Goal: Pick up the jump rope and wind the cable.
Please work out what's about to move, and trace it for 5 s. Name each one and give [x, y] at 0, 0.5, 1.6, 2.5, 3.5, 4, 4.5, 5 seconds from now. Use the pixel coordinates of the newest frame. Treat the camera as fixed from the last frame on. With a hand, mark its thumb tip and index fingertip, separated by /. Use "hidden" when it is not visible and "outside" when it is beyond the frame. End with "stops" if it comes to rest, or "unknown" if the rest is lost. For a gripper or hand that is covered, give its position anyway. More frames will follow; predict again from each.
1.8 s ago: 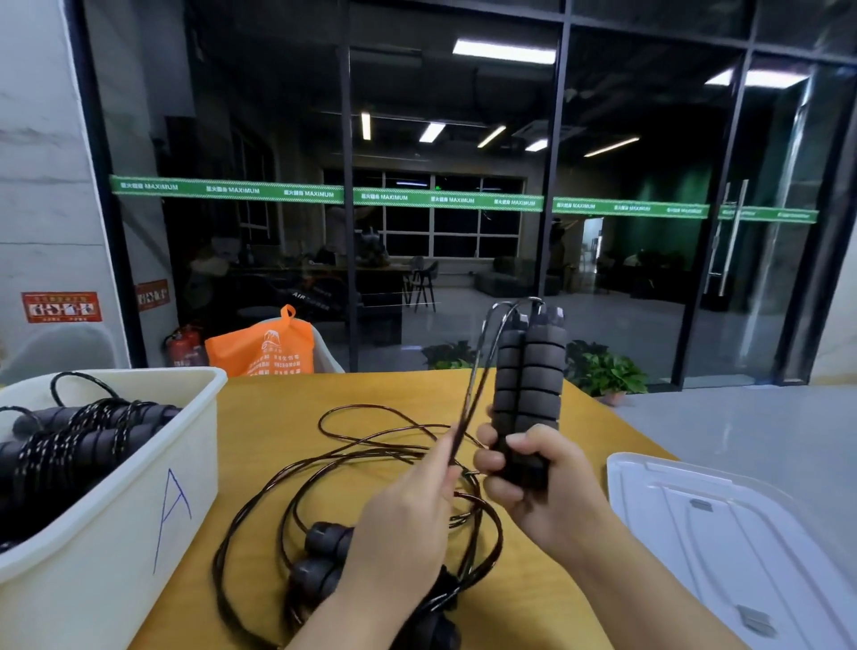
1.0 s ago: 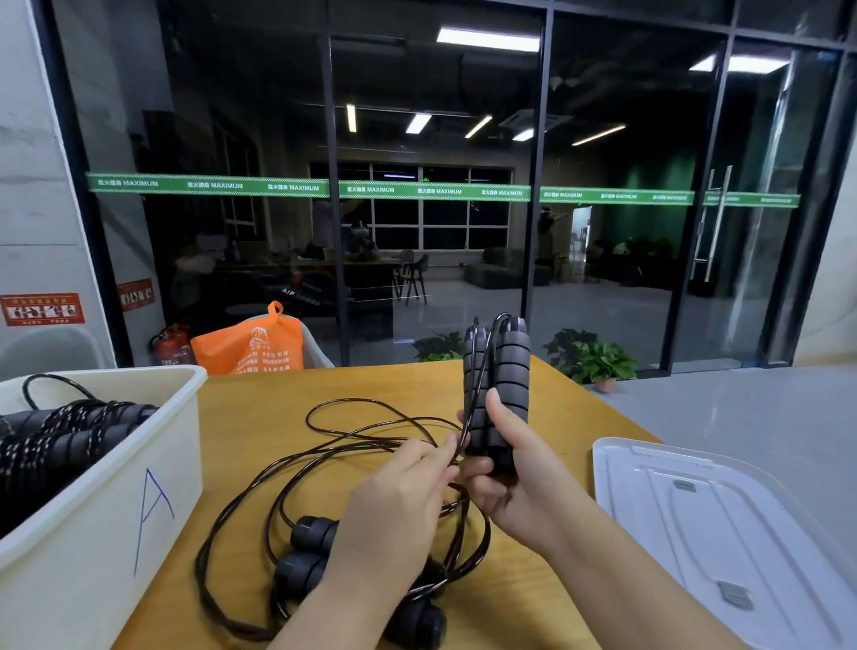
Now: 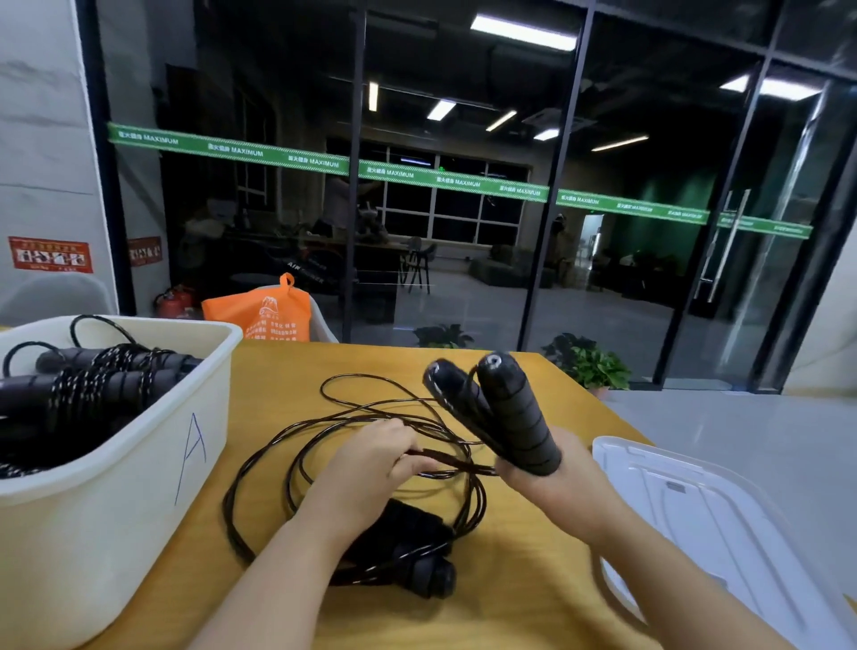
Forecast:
black jump rope with foam handles: [501, 415] [494, 498] [480, 456] [515, 426] [437, 429] [467, 419] [519, 419] [514, 423]
left hand: [439, 451]/[424, 465] [482, 392]/[477, 394] [556, 472]/[537, 508] [510, 463]/[474, 484] [481, 411]/[448, 416] [524, 436]/[454, 412] [504, 425]/[479, 438] [502, 424]/[483, 445]
right hand: [497, 466]/[510, 463] [532, 495]/[516, 456] [510, 466]/[515, 434] [508, 485]/[497, 486] [479, 440]/[445, 465] [462, 502]/[453, 483] [535, 492]/[485, 463] [522, 479]/[477, 450]

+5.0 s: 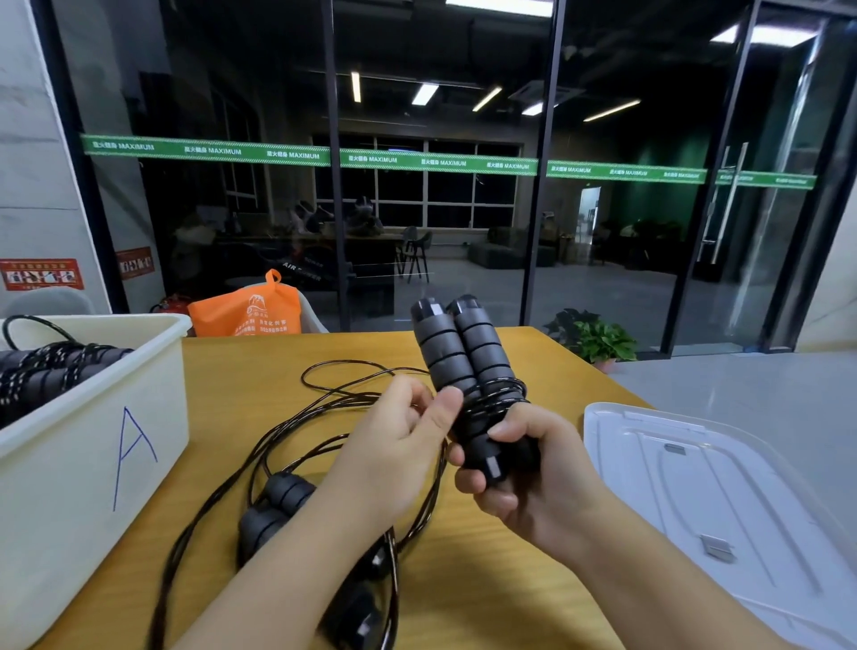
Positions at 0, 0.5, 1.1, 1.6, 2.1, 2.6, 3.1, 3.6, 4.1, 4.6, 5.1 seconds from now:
black jump rope with foam handles: [473, 389] [463, 405] [454, 400] [409, 419] [419, 414] [450, 407] [479, 395] [478, 404] [444, 398] [442, 396] [452, 397]
left hand: [455, 389]/[442, 417] [427, 395]/[432, 440] [444, 414]/[447, 396] [452, 397]/[427, 417] [465, 410]/[403, 404] [464, 402]/[431, 386] [417, 395]/[430, 395] [444, 403]/[472, 398] [437, 403]/[435, 370] [451, 397]/[437, 381] [490, 431]/[488, 456]
right hand: [484, 449]/[436, 422] [476, 449]/[443, 430] [476, 450]/[416, 447] [459, 473]/[409, 473] [427, 488]/[419, 438] [450, 427]/[422, 440] [525, 362]/[442, 420] unknown

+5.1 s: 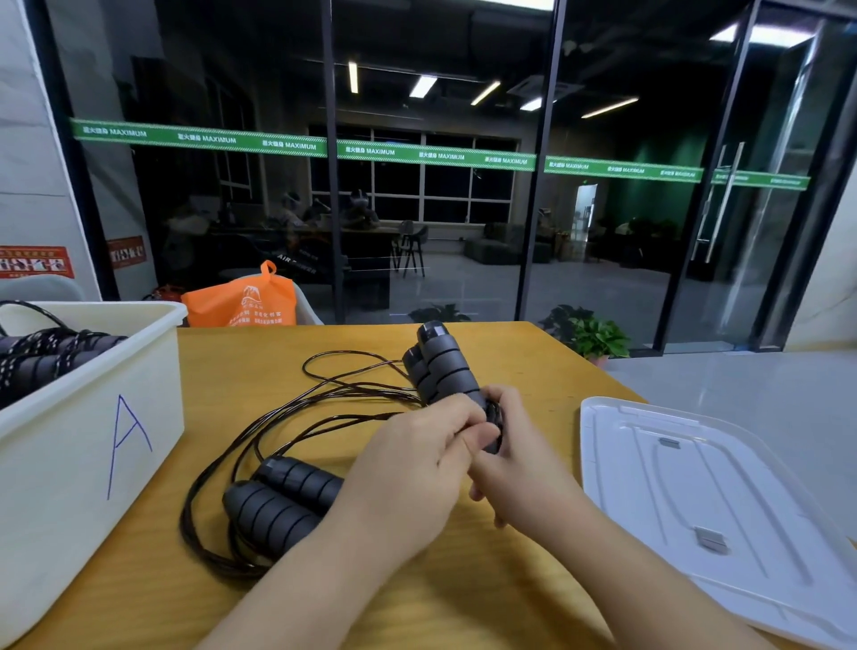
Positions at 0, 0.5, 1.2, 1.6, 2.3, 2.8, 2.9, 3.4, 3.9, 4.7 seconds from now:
black jump rope with foam handles: [453, 389] [447, 399] [447, 396] [447, 406] [434, 397] [512, 377] [501, 378] [467, 391] [475, 395] [468, 386]
left hand: [491, 422]/[489, 447] [437, 393]/[415, 424] [419, 381]/[421, 402] [416, 381]/[428, 408] [450, 395]/[438, 394] [372, 376]/[369, 395] [388, 379]/[374, 409] [415, 394]/[397, 315] [421, 388]/[422, 395] [422, 397]/[445, 376]
right hand: [447, 431]/[462, 392] [441, 420]/[447, 394] [468, 401]/[430, 400] [476, 383]/[418, 406] [409, 455]/[436, 360] [505, 372]/[471, 381] [494, 377]/[461, 387] [440, 424]/[450, 415] [451, 411]/[452, 407] [482, 376]/[406, 391]

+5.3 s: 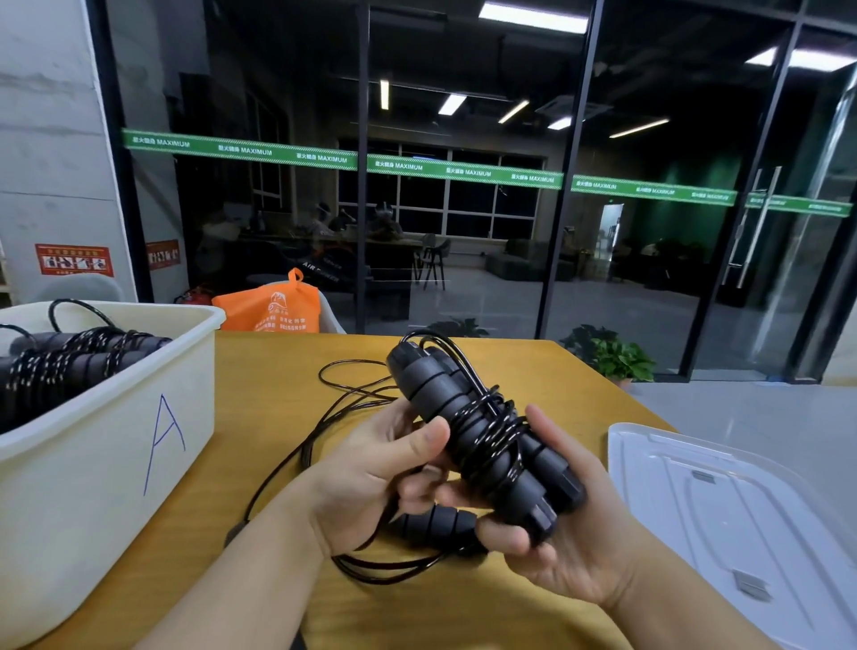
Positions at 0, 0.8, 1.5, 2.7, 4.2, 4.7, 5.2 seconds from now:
black jump rope with foam handles: [485, 437] [471, 416] [478, 411] [478, 444] [473, 422] [458, 419] [464, 420]
left hand: [458, 431]/[460, 439] [477, 414]/[453, 406] [479, 429]/[466, 467] [436, 407]/[440, 424] [446, 416]/[473, 422] [496, 400]/[444, 370] [494, 426]/[447, 381]
right hand: [514, 405]/[427, 449] [453, 472]/[484, 410] [459, 450]/[471, 393] [506, 432]/[431, 461] [490, 452]/[412, 454] [429, 495]/[479, 359] [451, 494]/[470, 396]

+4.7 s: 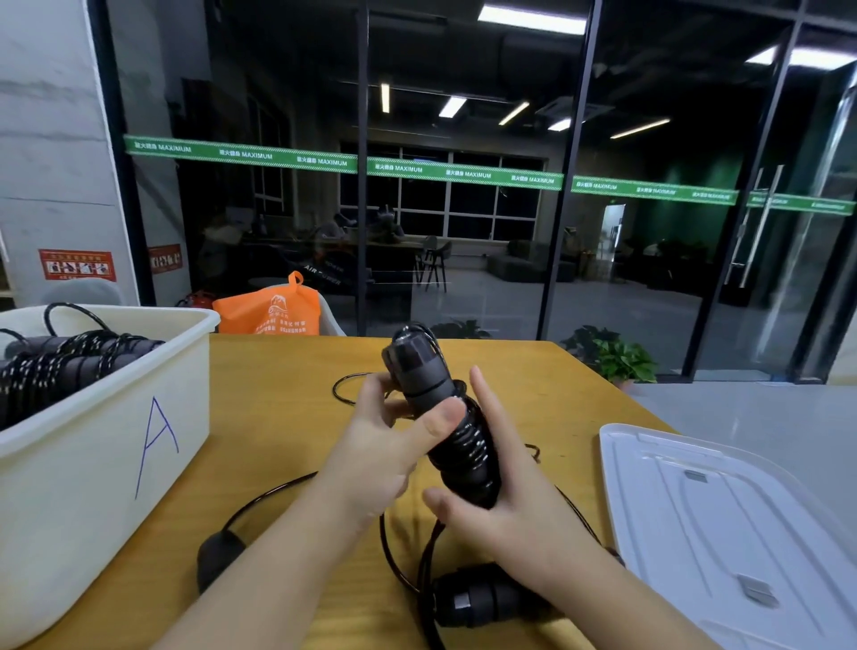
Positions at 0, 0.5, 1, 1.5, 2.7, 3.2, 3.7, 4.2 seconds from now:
black jump rope with foam handles: [449, 421] [454, 422] [463, 419] [475, 420] [452, 412] [470, 420] [473, 420] [434, 413]
left hand: [485, 401]/[436, 371] [482, 428]/[439, 383] [500, 439]/[456, 480] [448, 402]/[424, 426] [454, 396]/[431, 401] [435, 382]/[407, 426] [431, 383]/[451, 398] [432, 384]/[401, 409]
right hand: [419, 497]/[470, 360] [441, 496]/[461, 397] [451, 474]/[464, 395] [477, 464]/[454, 409] [418, 480]/[454, 374] [502, 506]/[420, 436] [518, 470]/[444, 430] [397, 475]/[477, 351]

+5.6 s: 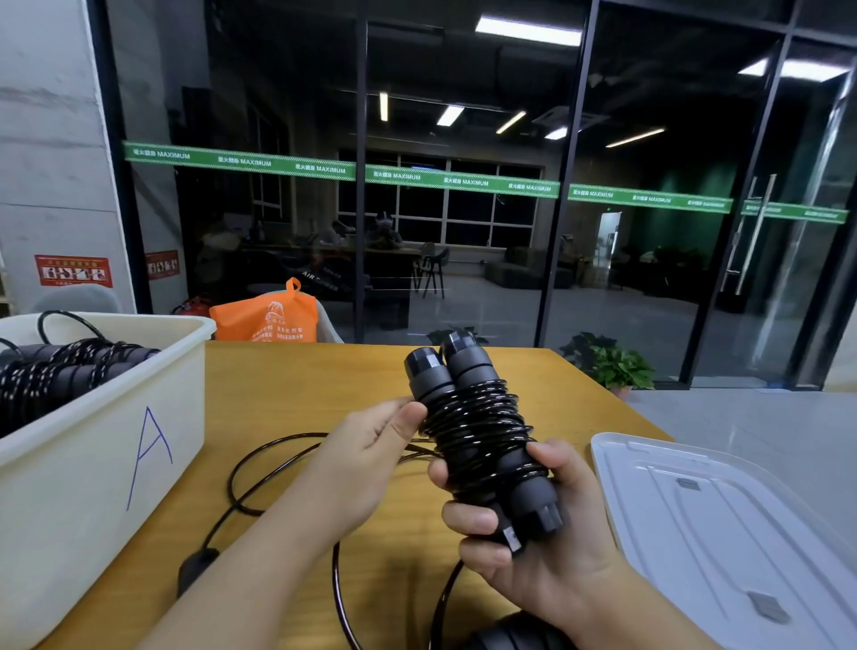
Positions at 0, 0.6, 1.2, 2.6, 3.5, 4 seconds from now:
black jump rope with foam handles: [479, 438] [445, 419] [469, 425] [493, 419] [466, 466] [434, 477]
left hand: [417, 396]/[454, 424] [406, 379]/[419, 396] [445, 393]/[443, 402] [435, 406]/[471, 448] [408, 392]/[479, 432] unknown
right hand: [497, 432]/[420, 442] [475, 418]/[500, 349] [438, 494]/[468, 374] [510, 423]/[421, 427] [465, 439]/[467, 372] [436, 462]/[413, 399]

